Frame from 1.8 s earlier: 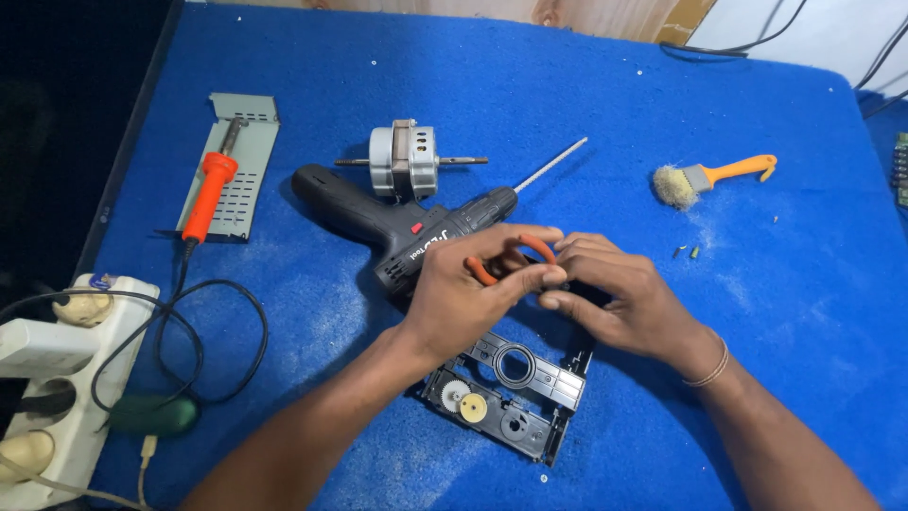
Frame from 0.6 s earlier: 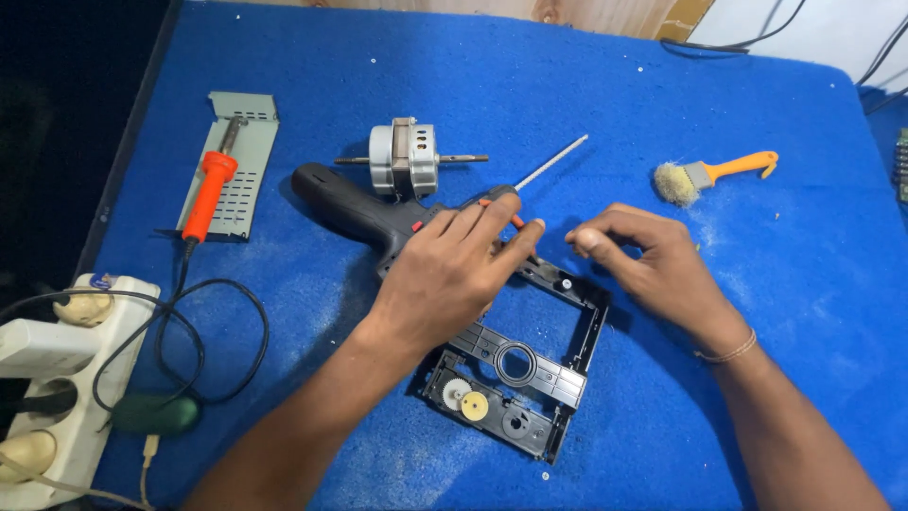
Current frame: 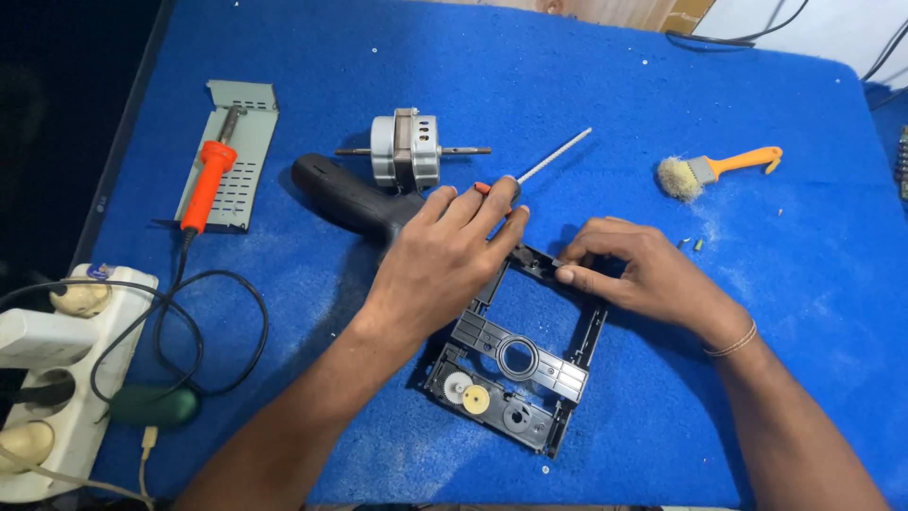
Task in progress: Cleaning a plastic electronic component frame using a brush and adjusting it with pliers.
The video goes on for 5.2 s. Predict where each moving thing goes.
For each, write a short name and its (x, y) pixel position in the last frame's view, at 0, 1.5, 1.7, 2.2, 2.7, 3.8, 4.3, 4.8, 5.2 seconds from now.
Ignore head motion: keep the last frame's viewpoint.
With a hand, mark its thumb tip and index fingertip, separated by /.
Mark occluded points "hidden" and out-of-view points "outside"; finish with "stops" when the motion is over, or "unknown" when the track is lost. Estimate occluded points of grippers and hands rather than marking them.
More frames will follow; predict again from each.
orange-handled pliers: (495, 199) (493, 201) (490, 203) (482, 203) (473, 206) hidden (488, 240) (482, 225) (479, 225)
left hand: (494, 203)/(511, 210) (498, 215)/(515, 207) (493, 217)/(512, 212) (491, 223)/(508, 210) (494, 232)/(503, 218) (486, 260)/(502, 241) (515, 278)/(526, 245) (505, 270)/(523, 234) (501, 271)/(518, 237)
right hand: (559, 277)/(561, 274) (558, 277)/(563, 277) (558, 278)/(558, 274) (557, 279)/(557, 272) (557, 277)/(557, 274) (564, 309)/(586, 320) stops

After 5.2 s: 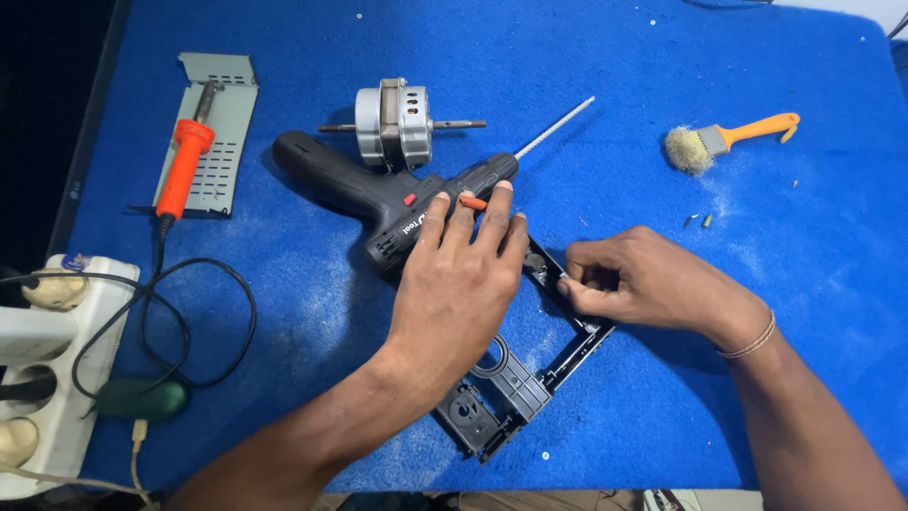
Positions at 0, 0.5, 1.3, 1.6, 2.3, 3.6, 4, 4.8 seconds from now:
orange-handled pliers: (474, 204) (474, 211) (524, 263) hidden hidden (529, 264) (527, 264) (518, 268)
left hand: (498, 253)/(516, 217) (499, 254)/(509, 226) (482, 247)/(486, 260) (488, 247)/(492, 259) (490, 249)/(494, 228) (496, 248)/(497, 241) (486, 247)/(488, 258) (493, 258)/(483, 248)

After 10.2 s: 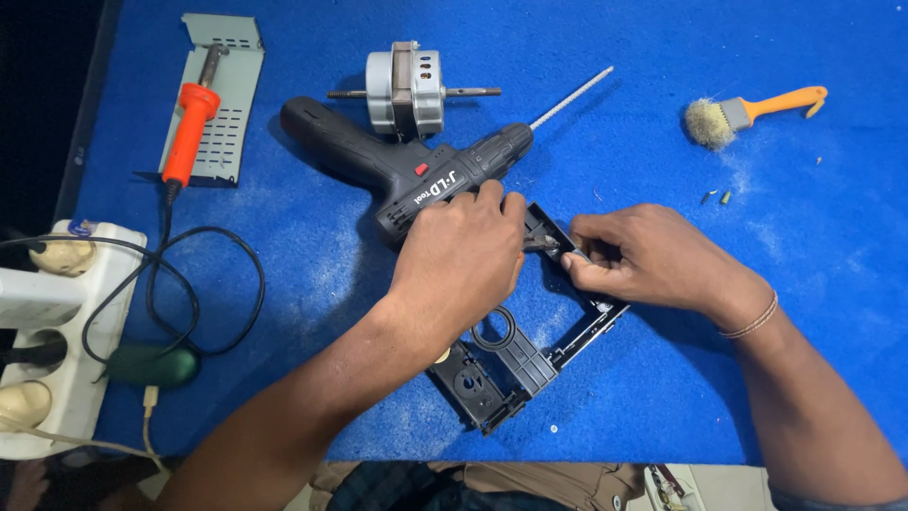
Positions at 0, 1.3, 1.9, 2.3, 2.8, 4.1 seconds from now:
orange-handled pliers: (529, 244) (529, 246) (529, 247) (525, 248) (519, 251) (494, 203)
left hand: (511, 237)/(496, 224) (515, 239)/(498, 226) (514, 237)/(500, 225) (519, 248)/(499, 222) (519, 252)/(497, 228) (503, 172)/(480, 186)

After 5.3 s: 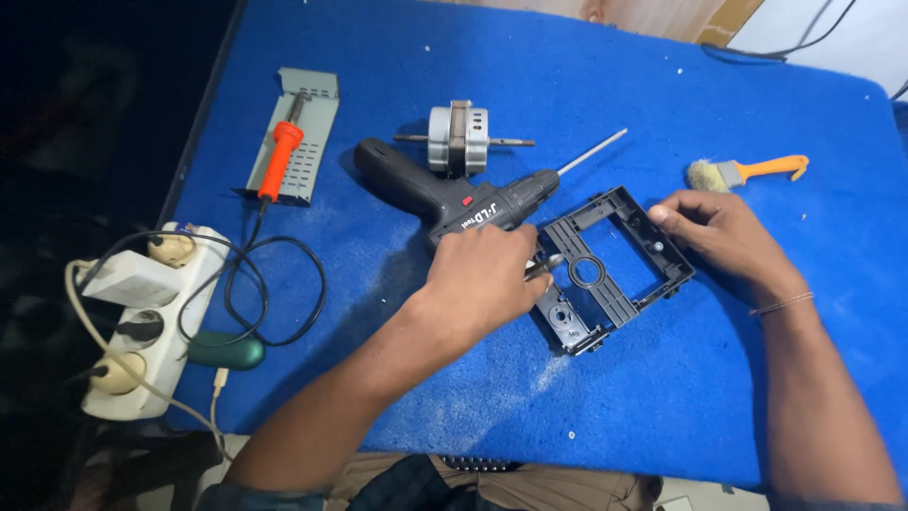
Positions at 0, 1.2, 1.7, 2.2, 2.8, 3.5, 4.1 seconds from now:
orange-handled pliers: (536, 270) (516, 327) stops
black cordless drill with long bit: (463, 206) (463, 206) (463, 206) (463, 206) (458, 214) (458, 257) (441, 269)
left hand: (546, 279)/(518, 256) (488, 167)/(435, 99) (469, 153)/(436, 110) (472, 146)/(442, 94) (512, 195)/(509, 182) (474, 237)/(473, 225) (406, 314)/(444, 234)

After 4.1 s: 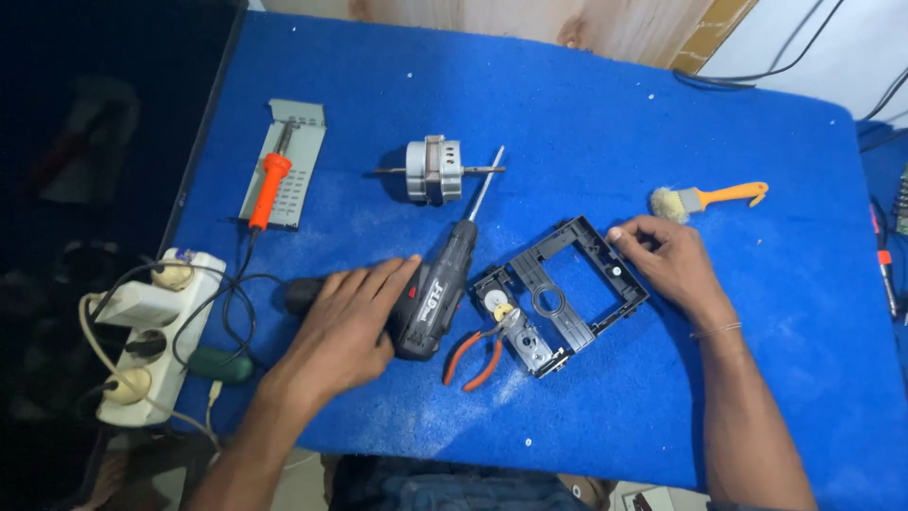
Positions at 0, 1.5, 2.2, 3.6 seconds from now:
left hand: (379, 336)/(414, 262) (388, 322)/(418, 259) (388, 319)/(420, 261) unknown
right hand: (610, 233)/(613, 245) (523, 315)/(524, 272) (510, 327)/(500, 323) (521, 294)/(512, 291)

